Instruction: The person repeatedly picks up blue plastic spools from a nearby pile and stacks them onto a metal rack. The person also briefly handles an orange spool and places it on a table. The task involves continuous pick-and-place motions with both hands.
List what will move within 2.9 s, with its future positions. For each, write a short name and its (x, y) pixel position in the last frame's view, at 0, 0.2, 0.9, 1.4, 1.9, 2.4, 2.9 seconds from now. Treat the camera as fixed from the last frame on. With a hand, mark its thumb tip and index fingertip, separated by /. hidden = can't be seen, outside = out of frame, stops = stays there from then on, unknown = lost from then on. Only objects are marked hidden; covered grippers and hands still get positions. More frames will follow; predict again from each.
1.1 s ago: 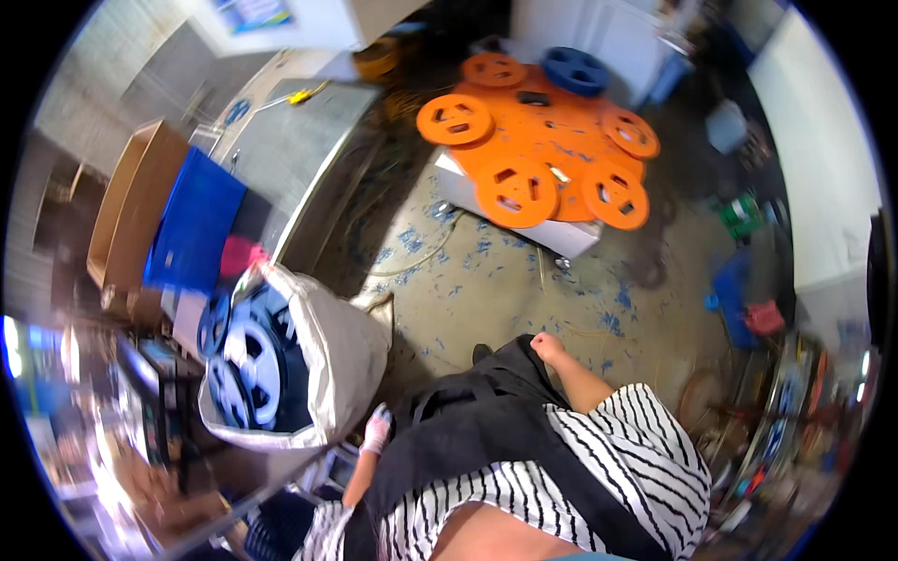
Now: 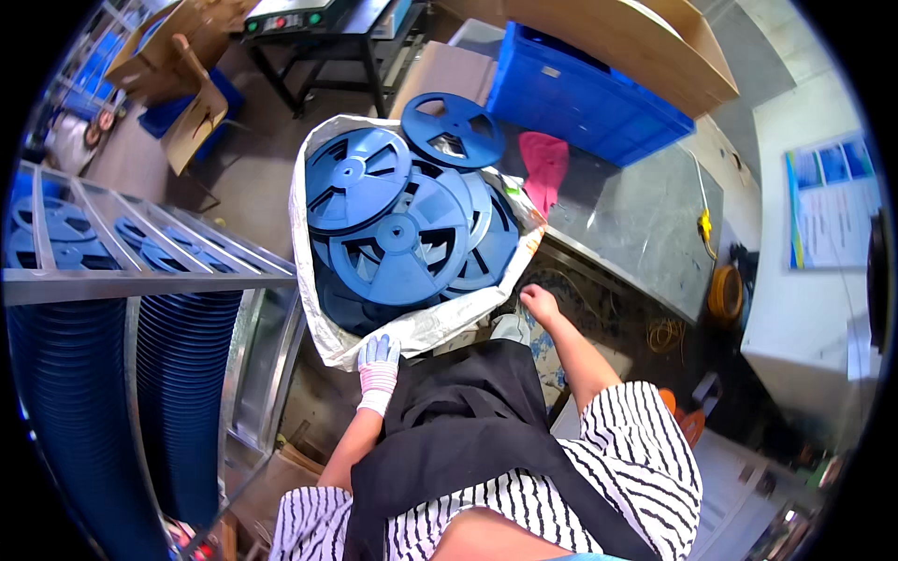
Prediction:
dark blue plastic spool: (452, 130) (452, 130) (469, 133) (396, 307) (402, 322) stops
large white sack of blue spools: (411, 241) (407, 234) (408, 244) (408, 244) (400, 247) (410, 262) (420, 275)
left hand: (394, 357)/(397, 340) (418, 357)/(403, 324) (420, 352)/(416, 346) (422, 370)/(421, 370) (422, 371)/(417, 356) (488, 498)/(474, 500) (500, 519)/(495, 516)
right hand: (522, 294)/(524, 290) (486, 207)/(490, 193) (504, 151)/(501, 150) (452, 302)/(447, 287) (491, 336)/(502, 304) (524, 345)/(523, 329) (465, 350)/(472, 345)

